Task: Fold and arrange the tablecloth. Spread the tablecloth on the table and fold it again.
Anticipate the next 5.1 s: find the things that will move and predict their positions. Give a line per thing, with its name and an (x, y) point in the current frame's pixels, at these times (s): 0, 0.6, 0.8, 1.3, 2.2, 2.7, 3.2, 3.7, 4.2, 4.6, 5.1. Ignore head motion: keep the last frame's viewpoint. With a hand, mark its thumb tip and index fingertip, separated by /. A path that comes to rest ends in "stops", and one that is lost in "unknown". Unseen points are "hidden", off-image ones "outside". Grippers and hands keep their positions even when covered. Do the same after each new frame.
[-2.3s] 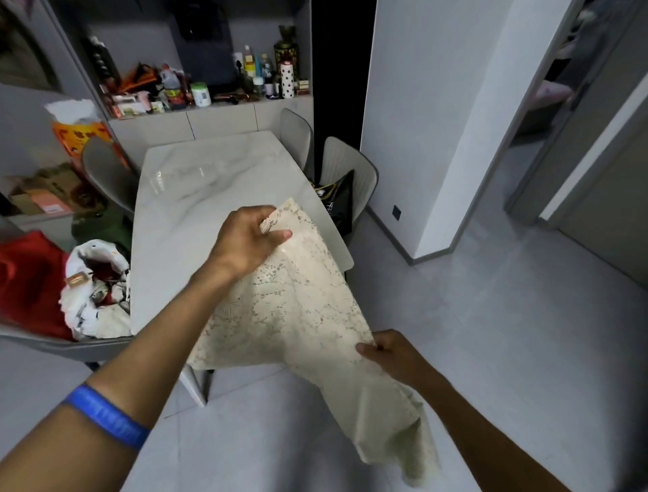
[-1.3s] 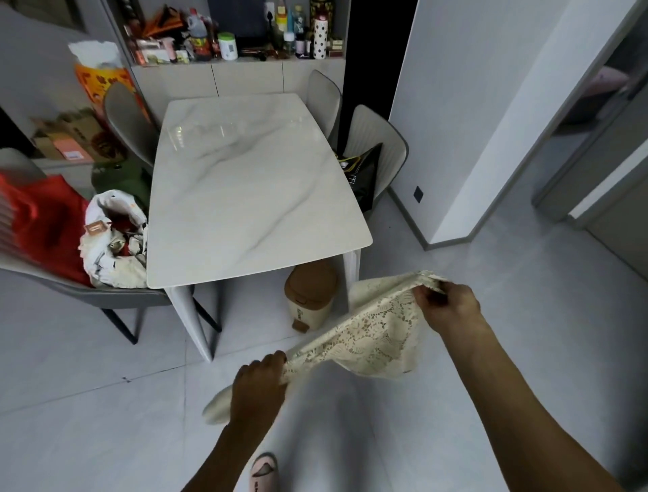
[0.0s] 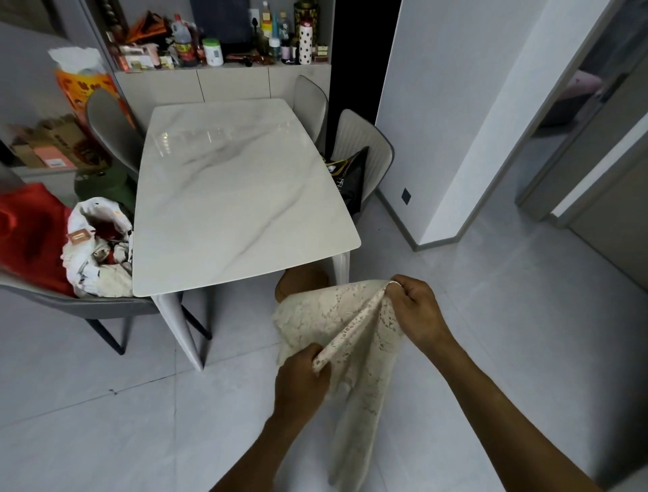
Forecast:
cream lace tablecloth: (354, 345) (332, 346) (318, 345) (310, 319) (325, 309) (295, 285) (240, 290) (254, 210) (223, 48) (230, 72) (233, 175)
left hand: (328, 361)/(329, 356) (327, 292)/(327, 290) (334, 300)/(327, 288) (229, 322)/(226, 321) (231, 282)/(233, 284) (223, 245)/(226, 253) (143, 170)/(155, 184) (134, 91)/(145, 92) outside (150, 62)/(155, 52) (184, 223)/(190, 218)
right hand: (391, 284)/(389, 303) (357, 341)/(357, 323) (327, 300)/(326, 300) (356, 255)/(353, 255) (387, 259)/(385, 246) (375, 247)/(372, 238) (310, 228)/(305, 227) (277, 81)/(275, 90) outside (274, 70)/(270, 60) (283, 211)/(280, 209)

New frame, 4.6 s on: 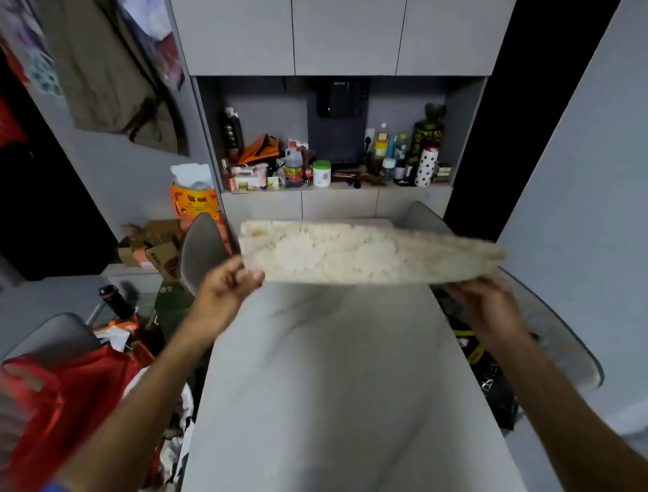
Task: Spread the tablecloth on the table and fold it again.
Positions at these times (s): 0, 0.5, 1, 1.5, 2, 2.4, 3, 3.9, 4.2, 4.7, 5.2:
cream lace tablecloth: (359, 256) (333, 364) (333, 364) (342, 393) (334, 394) (334, 394) (334, 394) (334, 394) (334, 394) (334, 394) (349, 357)
left hand: (262, 294)/(272, 280) (257, 490)/(268, 477) (281, 465)/(270, 444) outside/(270, 485) outside/(283, 462) (456, 452)/(434, 423) (479, 362)/(457, 346) (458, 280)/(442, 278) (428, 273)/(413, 274) (393, 290)/(380, 293) (378, 278)/(372, 278)
right hand: (451, 295)/(446, 282) (417, 488)/(409, 477) (402, 457)/(405, 438) outside outside/(424, 480) (557, 451)/(540, 422) (549, 330)/(536, 313) (467, 240)/(459, 237) (430, 243)/(421, 244) (387, 279)/(379, 284) (376, 260)/(376, 266)

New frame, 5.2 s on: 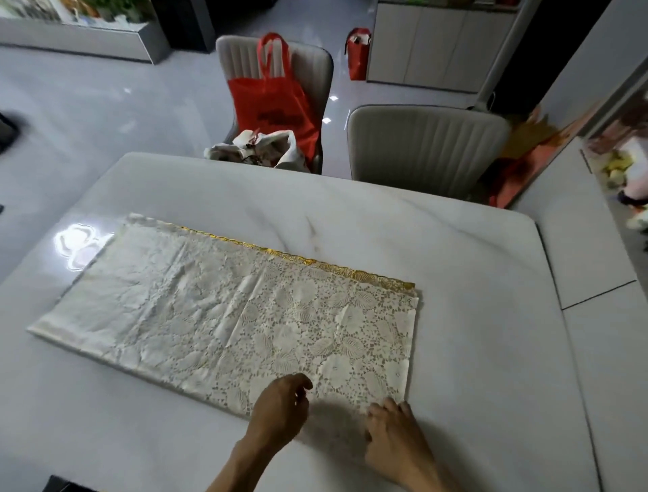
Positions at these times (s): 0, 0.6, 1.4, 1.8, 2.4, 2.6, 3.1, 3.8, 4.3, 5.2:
left hand: (302, 391)/(315, 382) (317, 372)/(320, 339) (318, 370)/(323, 337) (319, 360)/(322, 332) (328, 382)/(327, 344) (328, 389)/(329, 351) (324, 395)/(328, 353) (308, 408)/(308, 375) (284, 436)/(301, 387) (197, 443)/(212, 397)
right hand: (370, 424)/(365, 423) (388, 303)/(394, 284) (392, 301)/(395, 292) (397, 286)/(401, 289) (402, 297)/(414, 288) (395, 303)/(409, 280) (399, 300)/(403, 287) (382, 424)/(385, 426) (384, 439)/(400, 459) outside/(261, 476)

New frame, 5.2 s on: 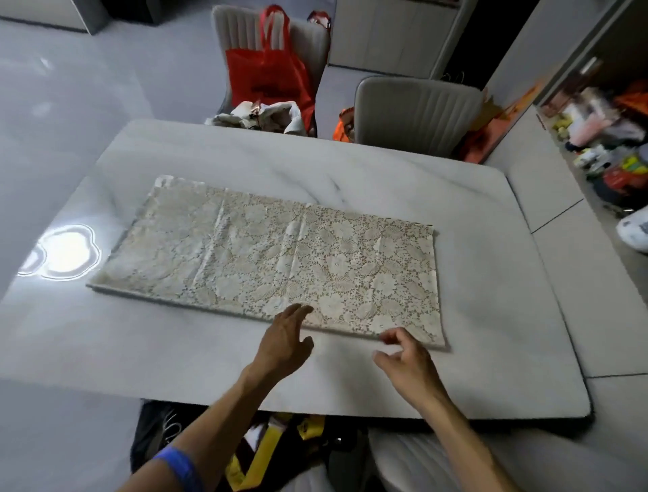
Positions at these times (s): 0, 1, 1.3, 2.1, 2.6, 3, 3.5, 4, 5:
cream lace tablecloth: (283, 259) (283, 259) (283, 259) (283, 259) (271, 262) (212, 237) (211, 238) (235, 259) (197, 229)
left hand: (307, 337)/(307, 305) outside outside (117, 175)/(142, 166) (183, 184)/(180, 181) (124, 157)/(126, 157) (157, 147)/(160, 153) (196, 179)/(196, 175) (148, 128)/(154, 136)
right hand: (371, 354)/(375, 340) outside/(38, 407) outside (108, 234)/(142, 235) (116, 276)/(119, 281) (39, 259)/(50, 250) (91, 236)/(102, 243) (163, 279)/(167, 285) (78, 255)/(84, 239)

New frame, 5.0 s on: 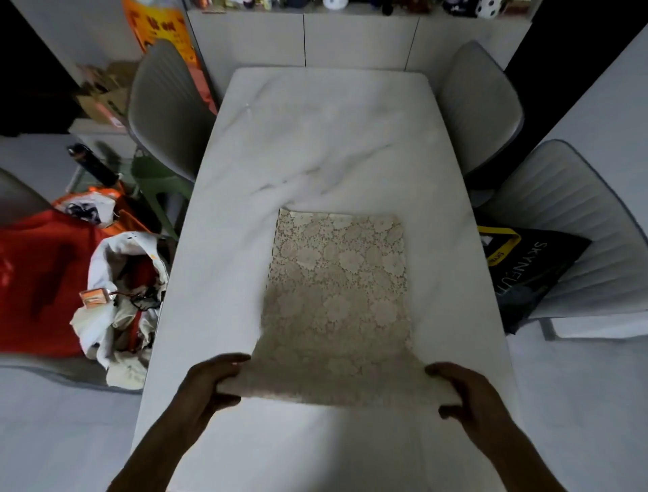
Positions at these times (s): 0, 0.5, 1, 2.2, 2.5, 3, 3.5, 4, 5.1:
cream lace tablecloth: (339, 309) (338, 292) (338, 299) (336, 341) (339, 298) (343, 304) (349, 297) (342, 328) (340, 304)
left hand: (238, 362)/(251, 351) (283, 282)/(277, 280) (270, 328)/(254, 339) (231, 341)/(249, 342) (268, 257)/(271, 256) (291, 294)/(289, 288) (344, 363)/(358, 340) (293, 388)/(317, 360) (302, 300)/(290, 318)
right hand: (442, 366)/(426, 365) (396, 289)/(396, 290) (392, 312)/(397, 314) (439, 359)/(422, 357) (406, 279)/(409, 275) (356, 327)/(362, 316) (408, 265)/(395, 270) (378, 374)/(360, 352) (382, 303)/(381, 318)

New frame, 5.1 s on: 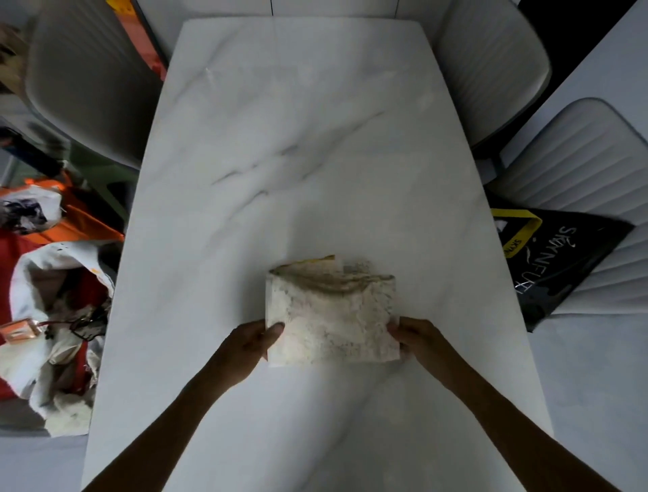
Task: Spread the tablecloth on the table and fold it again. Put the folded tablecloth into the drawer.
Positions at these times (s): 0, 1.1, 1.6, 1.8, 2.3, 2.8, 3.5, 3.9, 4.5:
cream lace tablecloth: (332, 314) (324, 288) (329, 364) (330, 364) (331, 359) (331, 356) (340, 368) (381, 407) hidden
left hand: (282, 326)/(269, 350) (272, 313)/(270, 281) (281, 382)/(264, 364) (294, 382)/(270, 376) (314, 421)/(312, 406) (297, 408)/(300, 401) (303, 376)/(293, 352) (318, 448)/(318, 384) unknown
right hand: (385, 324)/(385, 340) (380, 291)/(379, 279) (376, 360)/(384, 361) (382, 356)/(390, 354) (376, 356)/(386, 351) (376, 369)/(385, 329) (398, 379)/(387, 356) (435, 390)/(422, 352) outside

